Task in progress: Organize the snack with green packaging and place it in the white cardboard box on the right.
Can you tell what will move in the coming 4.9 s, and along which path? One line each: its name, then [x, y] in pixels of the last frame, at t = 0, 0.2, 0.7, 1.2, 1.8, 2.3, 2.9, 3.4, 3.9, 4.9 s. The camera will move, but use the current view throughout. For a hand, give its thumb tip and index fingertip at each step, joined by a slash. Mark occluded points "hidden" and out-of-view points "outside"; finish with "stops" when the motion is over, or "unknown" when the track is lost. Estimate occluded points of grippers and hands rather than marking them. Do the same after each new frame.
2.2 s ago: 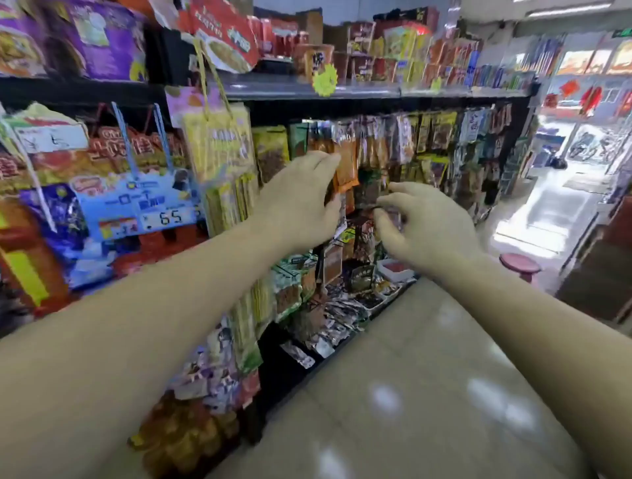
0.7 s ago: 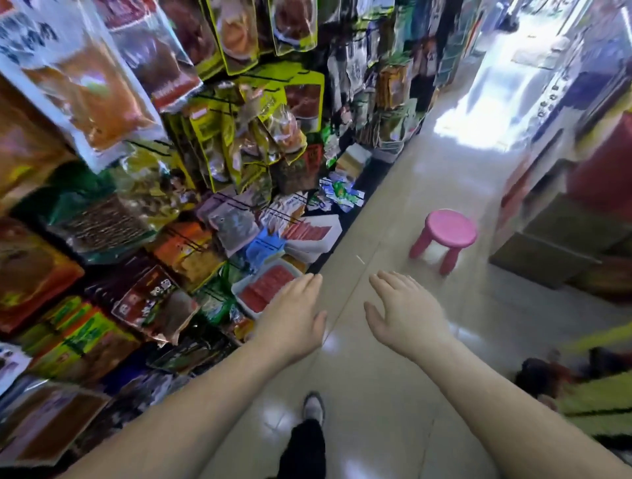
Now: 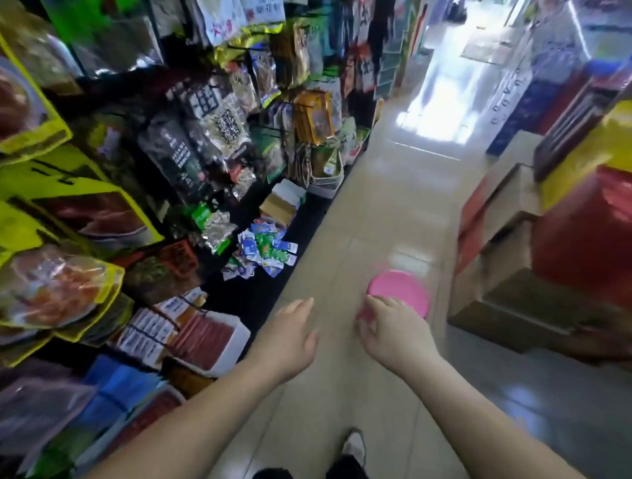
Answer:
blue snack packet: hidden hidden hidden hidden [282, 248] [282, 248] [282, 248] [282, 248] [282, 243] [284, 233]
left hand: [315, 329]/[307, 295] [325, 263]/[314, 240] [310, 160]/[299, 151] [311, 143]/[298, 142] [316, 198]/[305, 201] [300, 229]/[292, 231] [278, 248]/[268, 247] [285, 252]/[269, 252] [278, 251]/[268, 252] [283, 237]/[284, 237]
right hand: [363, 321]/[368, 313] [361, 253]/[363, 245] [330, 150]/[329, 149] [319, 126]/[315, 130] [313, 186]/[315, 188] [304, 221]/[300, 222] [291, 237]/[290, 237] [289, 246]/[281, 243] [290, 247]/[282, 238] [288, 234]/[284, 231]

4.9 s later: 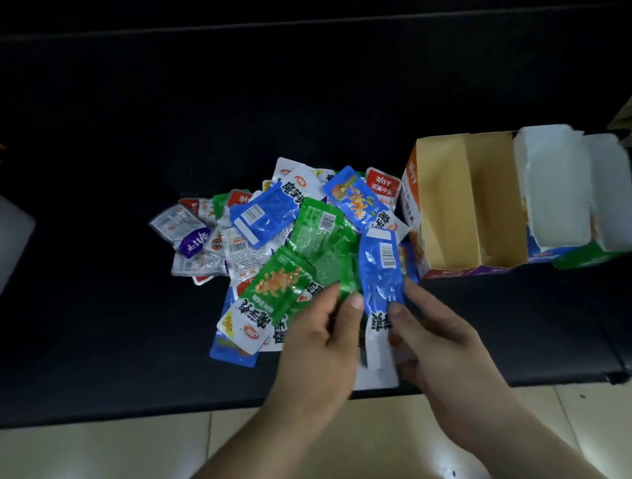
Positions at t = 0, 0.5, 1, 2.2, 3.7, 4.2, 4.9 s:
blue snack packet: [381, 286] [400, 309] [401, 313] [460, 294] outside stops
bunch of green snack packets: [281, 291] [281, 291] [336, 340] [414, 323] [586, 301] stops
bunch of green snack packets: [324, 242] [324, 242] [324, 242] [324, 242] [324, 242] [343, 279] [346, 258]
left hand: [354, 295]/[364, 301] [271, 321]/[245, 273] [322, 363]/[317, 341] [419, 319]/[412, 304] [323, 330]/[315, 291] [338, 311]/[309, 255] [339, 285]/[330, 262]
right hand: [391, 308]/[389, 279] [414, 317]/[434, 277] [419, 324]/[420, 297] [472, 328]/[475, 294] [400, 321]/[404, 287] [353, 330]/[384, 275] [375, 307]/[399, 263]

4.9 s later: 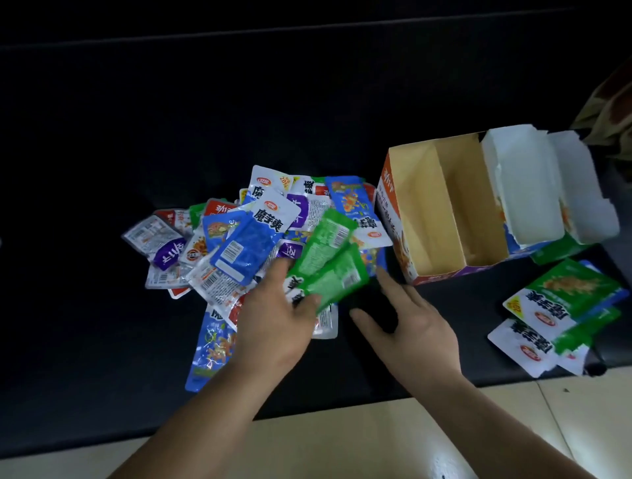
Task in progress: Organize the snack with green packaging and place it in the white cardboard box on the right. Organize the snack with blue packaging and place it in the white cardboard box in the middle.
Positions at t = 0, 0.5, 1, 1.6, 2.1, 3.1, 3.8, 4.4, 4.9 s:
bunch of green snack packets: [324, 265] [331, 291] [308, 292] [400, 278] [528, 310] [551, 327] stops
blue snack packet: [355, 210] [372, 241] [379, 235] [365, 297] [507, 336] [529, 292] [522, 287] stops
blue snack packet: [253, 239] [253, 239] [253, 239] [253, 239] [253, 239] [253, 239] [253, 239] [253, 239] [266, 298]
left hand: [317, 292]/[306, 270] [331, 316]/[327, 291] [302, 320]/[295, 297] [360, 315]/[372, 292] [502, 334]/[490, 311] [408, 354]/[417, 330] [281, 348]/[261, 285] [216, 319]/[208, 309] [263, 340]/[262, 305]
right hand: [354, 313]/[377, 267] [355, 292]/[379, 257] [380, 252]/[373, 252] [385, 302]/[413, 265] [528, 343]/[563, 306] [494, 329]/[500, 302] [320, 260]/[329, 218] [266, 320]/[273, 277] [320, 312]/[323, 279]

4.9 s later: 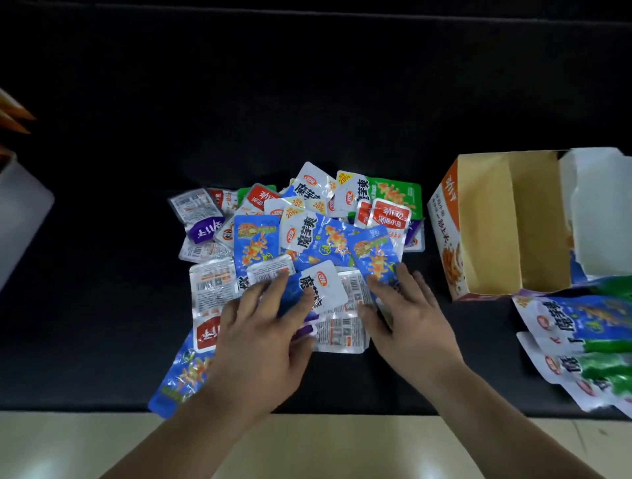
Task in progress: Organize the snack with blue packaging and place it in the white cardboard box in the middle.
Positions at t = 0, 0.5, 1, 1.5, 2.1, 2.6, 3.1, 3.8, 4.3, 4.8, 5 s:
blue snack packet: [308, 291] [300, 273] [354, 311] [384, 324] [418, 374] [447, 350] [512, 374] stops
blue snack packet: [377, 259] [397, 292] [405, 297] [429, 309] [472, 345] [506, 339] [506, 330] stops
blue snack packet: [183, 373] [183, 373] [183, 373] [183, 373] [183, 373] [183, 373] [183, 373] [183, 373] [163, 312] [285, 292] [264, 298]
purple and silver snack packet: hidden hidden hidden [334, 298] [334, 298] [334, 298] [334, 298] [333, 305] [333, 310] [345, 326] [331, 352]
left hand: [304, 334]/[305, 298] [306, 314]/[285, 260] [352, 318]/[344, 298] [401, 345]/[401, 322] [432, 372]/[438, 363] [486, 394]/[493, 386] [386, 381]/[390, 370] [245, 365]/[221, 305] [174, 305]/[173, 316] [288, 294]/[278, 253] [266, 303]/[254, 290]
right hand: [361, 313]/[367, 280] [396, 330]/[405, 303] [397, 334]/[404, 299] [417, 330]/[431, 310] [501, 406]/[491, 378] [500, 415]/[500, 375] [454, 366]/[452, 349] [291, 349]/[299, 276] [291, 350]/[290, 280] [335, 292]/[346, 252] [317, 312]/[324, 260]

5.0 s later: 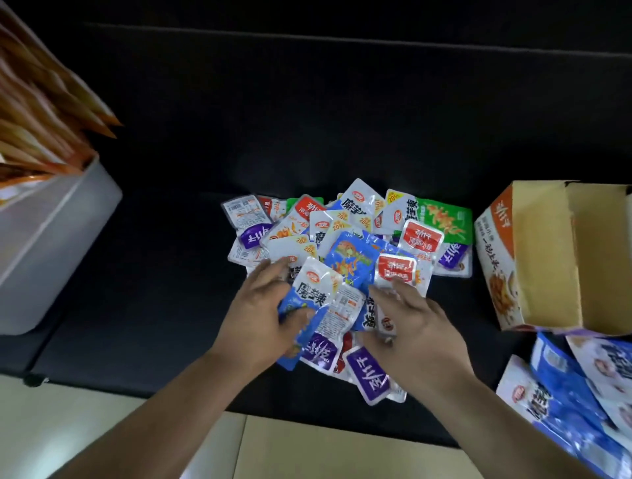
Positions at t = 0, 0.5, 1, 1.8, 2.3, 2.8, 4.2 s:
blue snack packet: [306, 308] [382, 335] [533, 398] [549, 383] stops
purple and silver snack packet: [332, 331] [332, 331] [332, 331] [366, 314] [342, 349] [255, 320] [301, 323]
red and silver snack packet: hidden hidden hidden hidden [347, 271] [382, 327] [379, 368]
red and silver snack packet: [286, 312] [286, 312] [286, 312] [286, 312] [286, 312] [259, 286] [290, 279]
purple and silver snack packet: [369, 370] hidden hidden hidden hidden [326, 325] [318, 294]
left hand: [308, 313]/[296, 299] [372, 335]/[388, 325] [418, 406]/[395, 326] [347, 311]/[359, 311] [321, 334]/[328, 337] [237, 308]/[235, 321] [278, 307]/[274, 301]
right hand: [359, 328]/[369, 277] [394, 312]/[397, 294] [541, 372]/[567, 395] [440, 318]/[455, 300] [362, 293]/[359, 283] [399, 326]/[393, 321] [395, 360]/[402, 363]

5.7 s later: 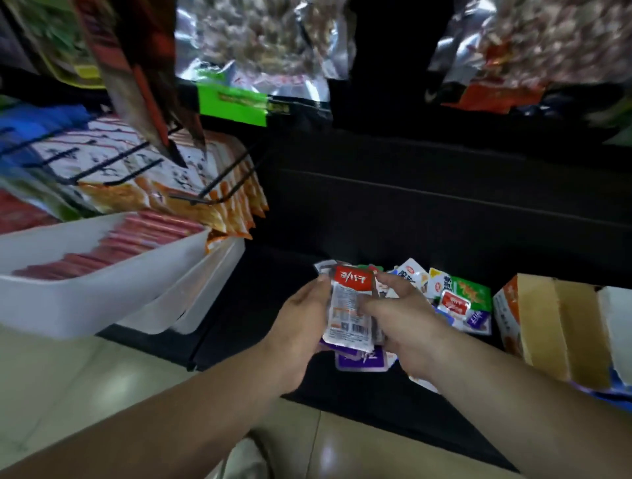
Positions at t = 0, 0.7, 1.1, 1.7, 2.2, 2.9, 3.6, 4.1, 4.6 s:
purple and silver snack packet: [348, 346] [267, 330] [247, 328] [247, 328] [247, 328] [247, 328] hidden hidden hidden
red and silver snack packet: [351, 306] [261, 304] [224, 310] stops
purple and silver snack packet: [361, 359] [271, 337] [259, 334] [259, 334] [259, 334] [259, 334] [259, 334] [259, 334] hidden
red and silver snack packet: hidden [275, 306] [257, 303] [257, 303] [257, 303] [257, 303] [257, 303] hidden hidden
purple and silver snack packets: [333, 281] [333, 281] [333, 281] [341, 328] [318, 331] [353, 336] [313, 326] [261, 303] [258, 294]
red and white snack packet: [367, 285] [367, 285] [367, 285] [367, 285] [367, 285] [367, 285] [361, 299] [324, 277] [278, 299]
left hand: [335, 282]/[352, 284] [261, 304]/[255, 297] [345, 327]/[345, 286] [351, 351]/[349, 322] [331, 349]/[325, 330] [349, 335]/[339, 331] [312, 318]/[308, 314] [257, 296]/[250, 292] [261, 328]/[262, 303]
right hand: [354, 298]/[366, 269] [331, 312]/[323, 302] [364, 334]/[364, 312] [370, 349]/[378, 324] [347, 359]/[341, 321] [372, 352]/[366, 316] [355, 313]/[365, 299] [331, 284]/[333, 288] [308, 304]/[301, 293]

